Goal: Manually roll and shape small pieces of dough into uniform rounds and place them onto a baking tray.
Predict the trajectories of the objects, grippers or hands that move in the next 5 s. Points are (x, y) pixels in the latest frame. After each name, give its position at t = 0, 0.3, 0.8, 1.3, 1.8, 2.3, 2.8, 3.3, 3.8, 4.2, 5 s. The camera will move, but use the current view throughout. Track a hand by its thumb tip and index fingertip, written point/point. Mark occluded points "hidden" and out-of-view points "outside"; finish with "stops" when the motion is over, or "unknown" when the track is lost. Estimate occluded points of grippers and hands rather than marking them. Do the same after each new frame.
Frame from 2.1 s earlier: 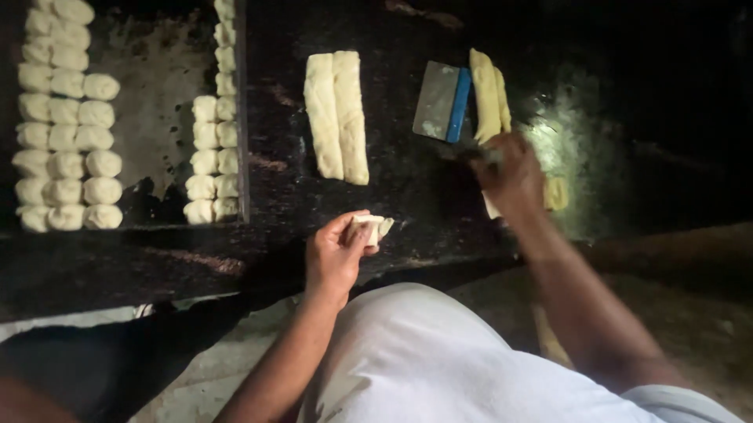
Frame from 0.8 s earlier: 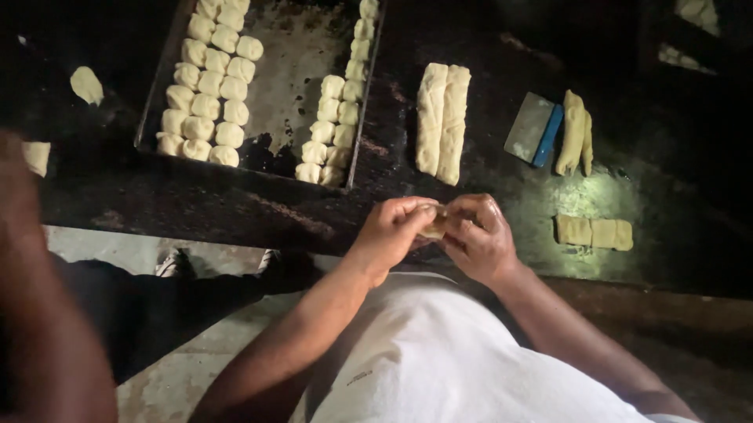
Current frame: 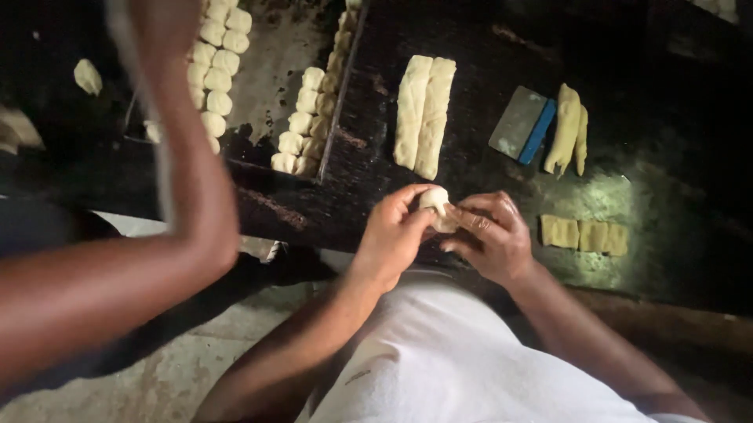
small dough piece: (437, 207) (442, 213) (424, 211) (341, 96) (329, 67) (322, 68) (313, 70) stops
small dough piece: (560, 231) (560, 231) (560, 231) (560, 231) (560, 231) (560, 231) (560, 231) (513, 264) (456, 247) (464, 245) (404, 234)
left hand: (438, 211)/(447, 197) (440, 217)/(439, 205) (375, 198)/(368, 171) (324, 242)/(321, 225) (305, 257)/(304, 245) (300, 261)/(295, 253) (342, 247)/(345, 235) (461, 267)/(466, 234) (449, 237)/(457, 230) (457, 251)/(451, 237) (403, 226)/(396, 192)
right hand: (444, 237)/(453, 210) (449, 207)/(450, 196) (433, 200)/(430, 202) (364, 99)/(367, 64) (343, 59)/(331, 45) (329, 67)/(327, 32) (563, 178)/(562, 156) (518, 270)/(516, 260) (463, 257)/(467, 243) (463, 227)/(470, 214) (431, 221)/(425, 213)

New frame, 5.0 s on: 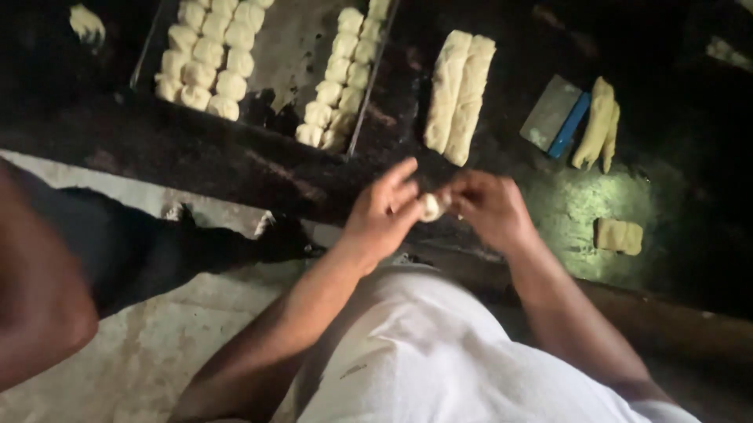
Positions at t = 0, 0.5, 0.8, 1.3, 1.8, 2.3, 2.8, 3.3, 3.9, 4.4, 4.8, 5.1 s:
small dough piece: (431, 207) (415, 197) outside (373, 15) (349, 20) (354, 12) stops
small dough piece: (611, 234) (611, 234) hidden hidden hidden hidden (563, 277) (416, 207) (451, 220) (482, 204) (469, 223) (451, 196)
left hand: (421, 202)/(415, 169) (337, 221)/(334, 202) (333, 232)/(331, 217) (315, 238)/(315, 227) (331, 247)/(331, 238) (363, 230)/(367, 219) (490, 265)/(492, 252) (418, 220)/(410, 210) (460, 228)/(455, 220) (451, 209)/(459, 200) (460, 228)/(455, 194) (452, 209)/(454, 195)
right hand: (447, 201)/(442, 192) (425, 201)/(422, 187) outside (386, 13)/outside (367, 11)/(366, 0) (577, 228)/(577, 217) (556, 287)/(565, 277) (550, 175)/(554, 168) (454, 204)/(449, 193) (484, 192)/(481, 186) (459, 202)/(476, 194) (461, 221)/(465, 219)

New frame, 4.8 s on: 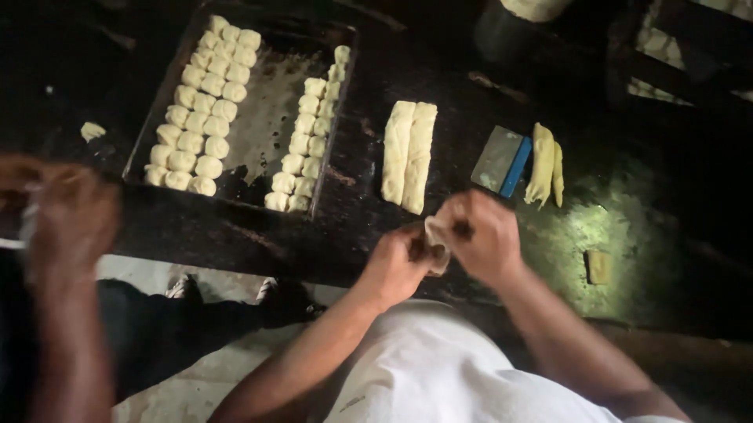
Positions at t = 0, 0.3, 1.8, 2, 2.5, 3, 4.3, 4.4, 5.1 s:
small dough piece: (437, 244) (418, 223) (396, 233) (386, 204) hidden hidden (319, 76) stops
small dough piece: (598, 267) (598, 267) (598, 267) (598, 267) hidden hidden (451, 270) (434, 264) (377, 257)
left hand: (437, 252)/(427, 221) (426, 235)/(427, 223) (327, 259)/(325, 239) (312, 271)/(309, 254) (287, 284)/(290, 275) (282, 289)/(287, 281) (444, 282)/(449, 276) (424, 269)/(430, 268) (380, 258)/(383, 246)
right hand: (432, 228)/(445, 219) (435, 244)/(437, 243) (397, 233)/(396, 207) (396, 212)/(379, 185) (362, 35)/(349, 28) (362, 61)/(352, 45) (486, 267)/(485, 264) (512, 227)/(525, 215) (423, 276)/(419, 256)

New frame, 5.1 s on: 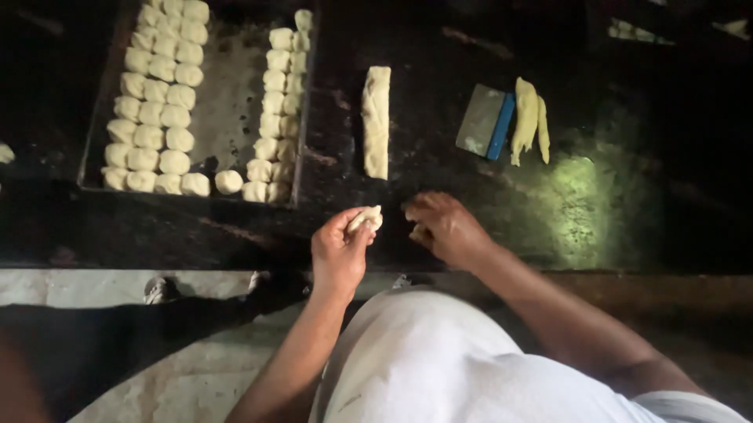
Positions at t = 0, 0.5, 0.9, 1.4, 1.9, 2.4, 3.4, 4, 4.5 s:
small dough piece: (366, 220) (384, 212) (393, 195) (426, 197) (427, 205) (415, 212) (267, 2) (268, 8) (268, 8)
long dough strip: (376, 122) (376, 122) (376, 122) (376, 122) (376, 122) (376, 122) (376, 122) (376, 122) (360, 137)
left hand: (369, 220)/(370, 208) (394, 217)/(396, 209) (396, 192)/(405, 182) (431, 211)/(417, 205) (425, 210)/(432, 190) (405, 223)/(378, 185) (257, 282)/(254, 262) (226, 283)/(230, 268) (350, 230)/(339, 202)
right hand: (415, 234)/(409, 214) (401, 207)/(401, 188) (403, 231)/(409, 195) (433, 196)/(422, 171) (429, 246)/(438, 208) (427, 211)/(416, 199) outside outside (394, 138)/(398, 118)

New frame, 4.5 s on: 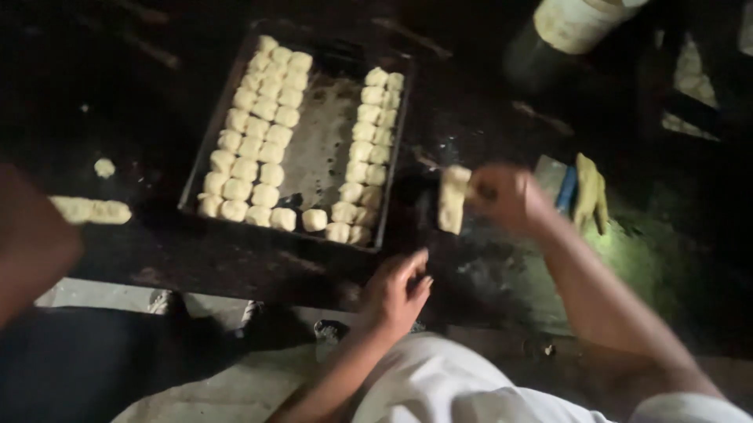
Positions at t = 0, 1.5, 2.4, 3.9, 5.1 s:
long dough strip: (454, 197) (571, 271) (561, 264) (529, 265) (529, 265)
metal dough scraper with blue handle: (555, 186) (555, 186) (555, 186) hidden (565, 209)
left hand: (427, 280)/(420, 252) (509, 267)/(515, 259) (481, 270)/(479, 256) (431, 261)/(430, 247) (439, 253)/(439, 236)
right hand: (469, 199)/(473, 182) (559, 291)/(575, 261) (488, 306)/(498, 263) (490, 173)/(523, 135) (552, 196)/(560, 179)

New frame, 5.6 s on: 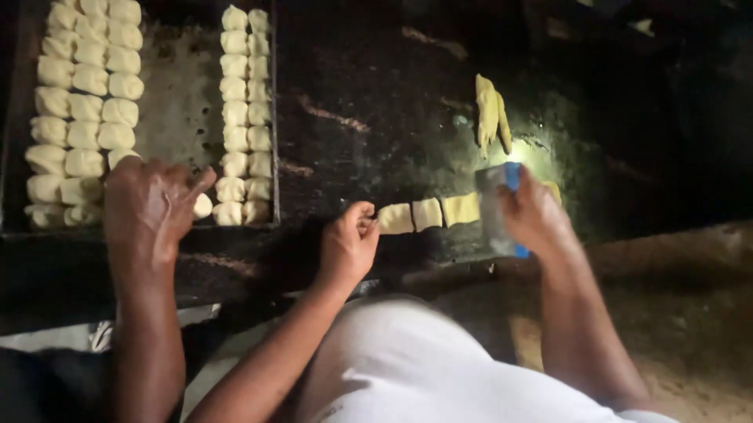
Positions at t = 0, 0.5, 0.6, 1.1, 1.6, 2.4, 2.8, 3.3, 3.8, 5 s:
metal dough scraper with blue handle: (502, 210) (566, 208) (571, 205) (422, 137) (395, 131) stops
small dough piece: (394, 219) (394, 219) (394, 219) (375, 226) (377, 221) (400, 220) (399, 212) (410, 216) (400, 218) (344, 203)
left hand: (377, 218)/(371, 205) (374, 218)/(370, 207) (371, 219)/(368, 208) (375, 226)/(375, 208) (386, 225)/(386, 213) (397, 225)/(403, 212) (393, 211)/(402, 204) (417, 222)/(409, 217) (407, 224)/(411, 211) (331, 198)/(331, 179)
right hand: (488, 192)/(488, 174) (562, 185)/(570, 178) (568, 180)/(579, 168) (433, 142)/(446, 102) (414, 248)/(407, 236) (422, 220)/(414, 208) (412, 209)/(412, 192) (419, 200)/(413, 192) (417, 236)/(418, 216) (416, 262)/(405, 252)

